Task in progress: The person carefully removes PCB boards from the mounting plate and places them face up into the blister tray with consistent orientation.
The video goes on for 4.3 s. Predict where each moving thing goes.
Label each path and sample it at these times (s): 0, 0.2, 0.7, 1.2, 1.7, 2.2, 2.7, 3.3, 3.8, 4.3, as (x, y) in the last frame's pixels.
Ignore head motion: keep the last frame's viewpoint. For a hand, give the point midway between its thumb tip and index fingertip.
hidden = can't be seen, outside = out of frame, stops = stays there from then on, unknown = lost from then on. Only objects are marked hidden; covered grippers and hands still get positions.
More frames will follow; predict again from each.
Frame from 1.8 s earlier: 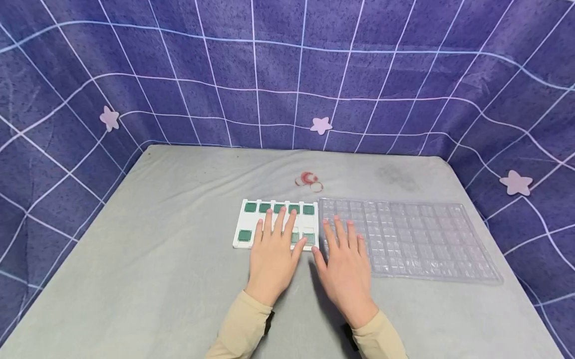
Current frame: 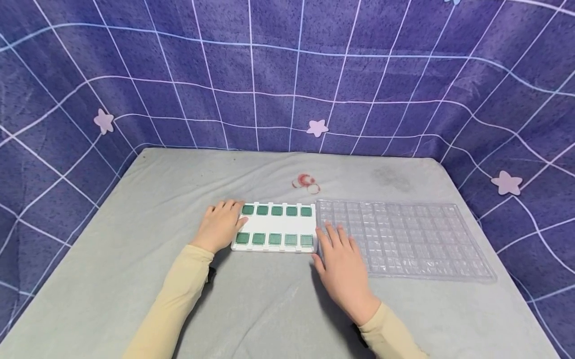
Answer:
small green PCB board: (306, 240) (306, 240) (306, 240) (306, 240) (306, 240) (307, 241) (306, 240) (308, 237) (312, 235) (324, 219)
right hand: (309, 242) (310, 242) (306, 240) (303, 243) (304, 244) (305, 244) (305, 243) (307, 240) (311, 237) (322, 220)

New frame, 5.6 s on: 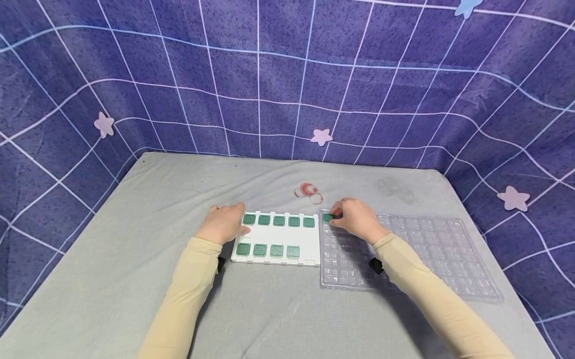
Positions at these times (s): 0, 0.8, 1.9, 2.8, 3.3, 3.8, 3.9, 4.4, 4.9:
right hand: (324, 220) (326, 218) (311, 232) (287, 255) (291, 254) stops

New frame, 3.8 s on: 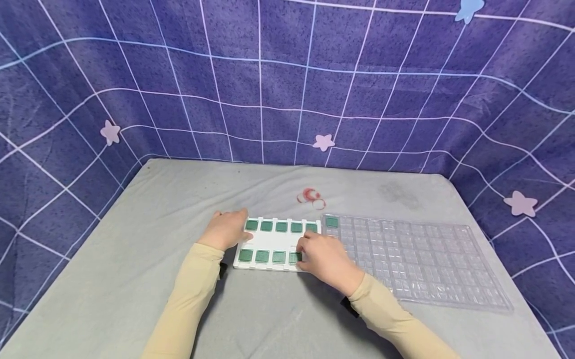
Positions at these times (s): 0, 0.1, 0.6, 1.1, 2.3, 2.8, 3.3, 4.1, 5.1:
small green PCB board: (295, 257) (295, 257) (295, 257) (296, 255) (326, 224) (342, 218) (346, 219) (345, 223) (344, 224)
right hand: (293, 260) (293, 259) (294, 258) (295, 257) (322, 227) (340, 220) (343, 221) stops

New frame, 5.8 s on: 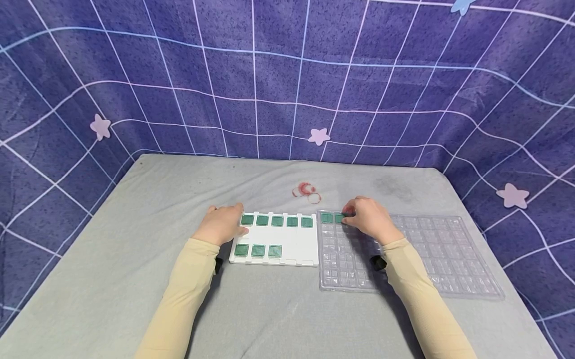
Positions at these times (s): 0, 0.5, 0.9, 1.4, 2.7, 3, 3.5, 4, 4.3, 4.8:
right hand: (338, 218) (330, 213) (313, 217) (286, 233) (273, 254) stops

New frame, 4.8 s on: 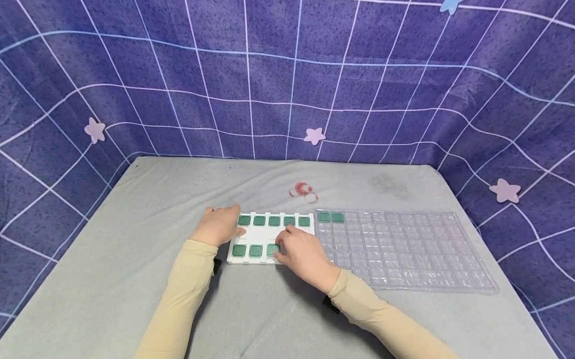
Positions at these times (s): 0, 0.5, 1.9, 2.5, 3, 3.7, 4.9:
small green PCB board: (273, 249) (275, 248) (301, 222) (318, 217) (337, 214) (352, 215) (351, 217)
right hand: (270, 252) (272, 249) (298, 225) (314, 221) (334, 215) (349, 217) (349, 218)

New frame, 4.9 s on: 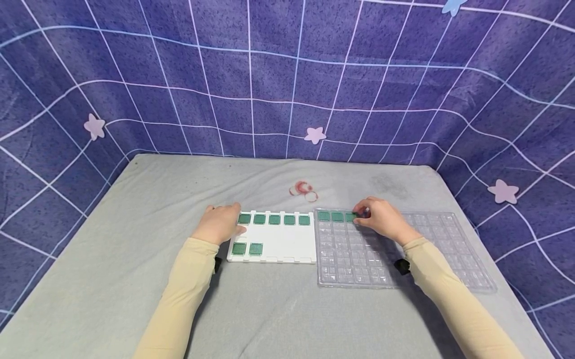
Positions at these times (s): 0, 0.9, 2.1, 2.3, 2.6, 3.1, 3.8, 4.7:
right hand: (349, 217) (338, 216) (260, 248) stops

